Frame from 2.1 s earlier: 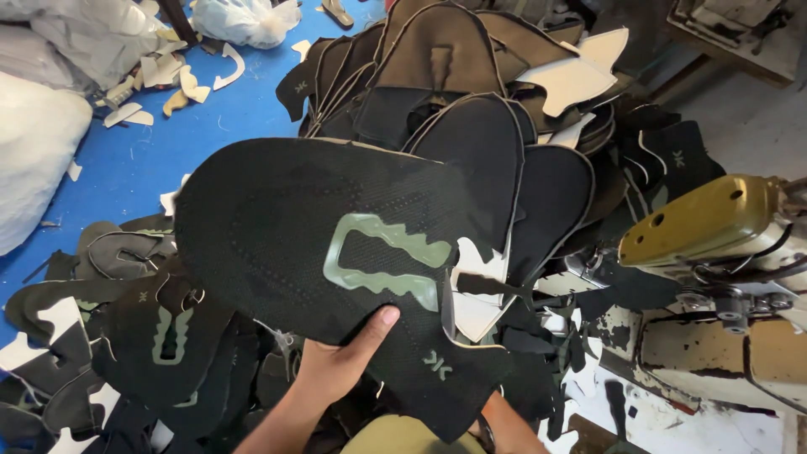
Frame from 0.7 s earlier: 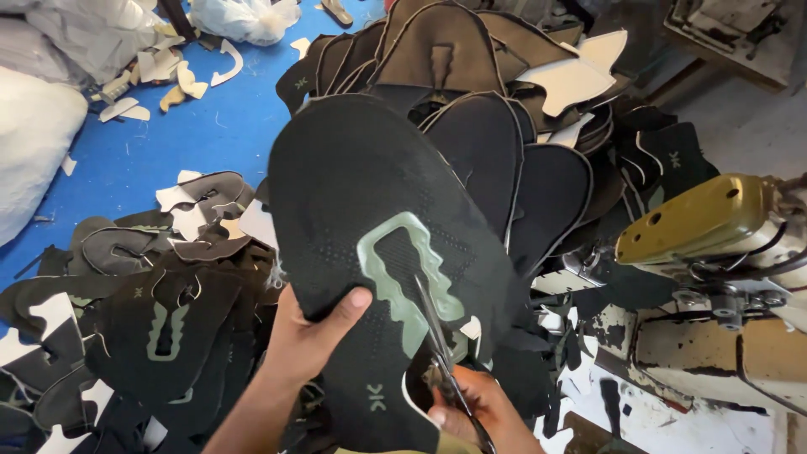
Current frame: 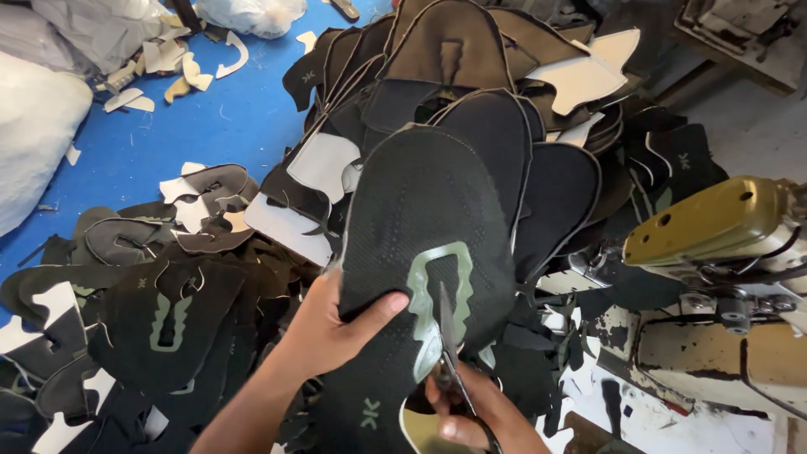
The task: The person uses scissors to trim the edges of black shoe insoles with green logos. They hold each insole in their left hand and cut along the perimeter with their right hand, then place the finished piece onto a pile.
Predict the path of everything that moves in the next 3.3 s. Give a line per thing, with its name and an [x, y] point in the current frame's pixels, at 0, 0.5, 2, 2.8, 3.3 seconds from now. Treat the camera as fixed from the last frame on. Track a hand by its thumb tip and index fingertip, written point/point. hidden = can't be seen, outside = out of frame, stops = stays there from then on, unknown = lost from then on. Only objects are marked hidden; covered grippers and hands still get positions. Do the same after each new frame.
black shoe upper with green trim: [429, 277] [432, 296] [423, 300] [431, 314] [428, 303]
black-handled metal scissors: [450, 359] [447, 363] [447, 357] [456, 334] [454, 351]
left hand: [398, 302]/[394, 265] [404, 315]/[408, 283] [409, 311]/[416, 278] [413, 321]/[407, 280] [407, 315]/[405, 265]
right hand: [443, 426]/[431, 395] [434, 420]/[427, 380] [435, 408]/[422, 375] [441, 404]/[427, 377] [441, 405]/[431, 379]

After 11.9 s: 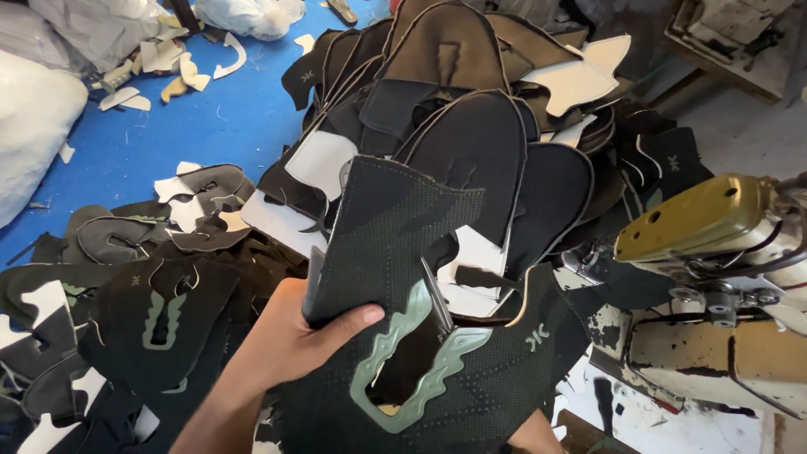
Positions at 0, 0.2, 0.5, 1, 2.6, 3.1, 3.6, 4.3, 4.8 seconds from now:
black shoe upper with green trim: [410, 347] [406, 345] [306, 349] [167, 349] stops
black shoe upper with green trim: [469, 170] [469, 170] [469, 170] [469, 170] [391, 224] [371, 229] [398, 237] [407, 225] [372, 225]
black-handled metal scissors: hidden hidden [440, 395] [484, 347] hidden hidden [456, 302] [451, 324] [455, 322]
left hand: [372, 316]/[356, 324] [366, 313]/[356, 313] [242, 324]/[234, 303] [276, 264]/[241, 251] [398, 284]/[392, 249] [408, 302]/[406, 288] [407, 298]/[406, 279] [387, 287]/[390, 278] [379, 287]/[380, 267]

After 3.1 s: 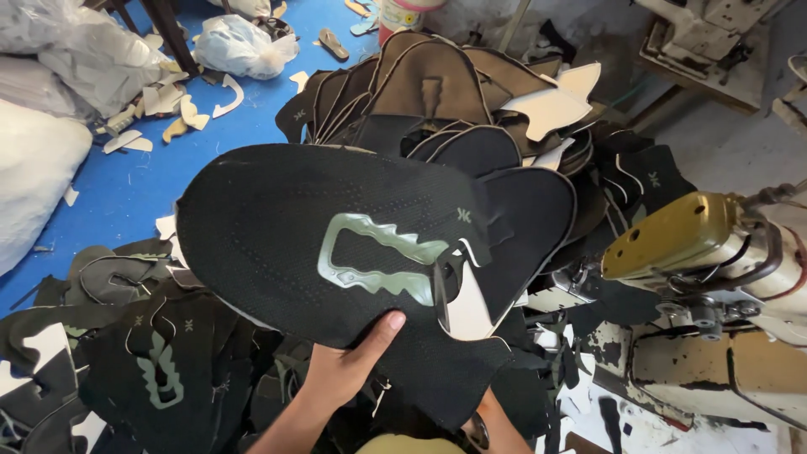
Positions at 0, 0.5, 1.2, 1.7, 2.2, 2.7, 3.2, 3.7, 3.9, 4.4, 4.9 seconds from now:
black shoe upper with green trim: [353, 252] [379, 259] [388, 248] [353, 249] [379, 265] [401, 258] [423, 284] [413, 293] [424, 303] [427, 312] [420, 285]
black-handled metal scissors: hidden [452, 320] [447, 343] [451, 340] [455, 337] [441, 361] [447, 368] [440, 364] [441, 370] [440, 370] [456, 373]
left hand: [397, 322]/[395, 308] [396, 317]/[395, 299] [376, 307]/[379, 299] [367, 308]/[368, 288] [388, 325]/[387, 309] [363, 299]/[367, 283] [387, 319]/[389, 304] [381, 318]/[384, 286] [390, 334]/[394, 309] [393, 340]/[399, 315] [401, 334]/[404, 323]

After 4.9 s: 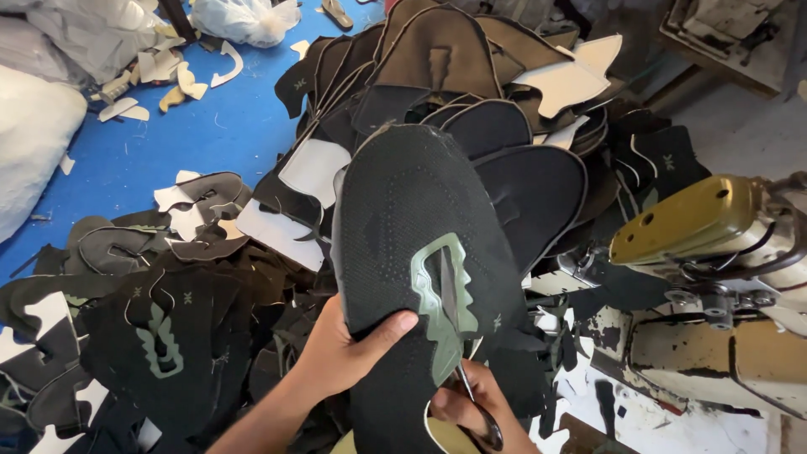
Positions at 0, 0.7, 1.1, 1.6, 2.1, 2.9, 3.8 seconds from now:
black shoe upper with green trim: [426, 271] [425, 294] [428, 298] [427, 285] [424, 299] [433, 296] [462, 298]
black-handled metal scissors: [459, 359] [445, 354] [452, 354] [456, 332] [449, 346] [451, 317] [459, 292]
left hand: [404, 319]/[407, 308] [401, 310]/[406, 273] [410, 321]/[416, 281] [400, 310]/[396, 277] [403, 310]/[399, 266] [404, 318]/[400, 257] [412, 355]/[408, 301]
right hand: [438, 395]/[433, 389] [433, 408]/[421, 388] [440, 409]/[423, 352] [447, 398]/[438, 366] [439, 406]/[416, 344] [469, 392]/[429, 326] [452, 390]/[444, 345]

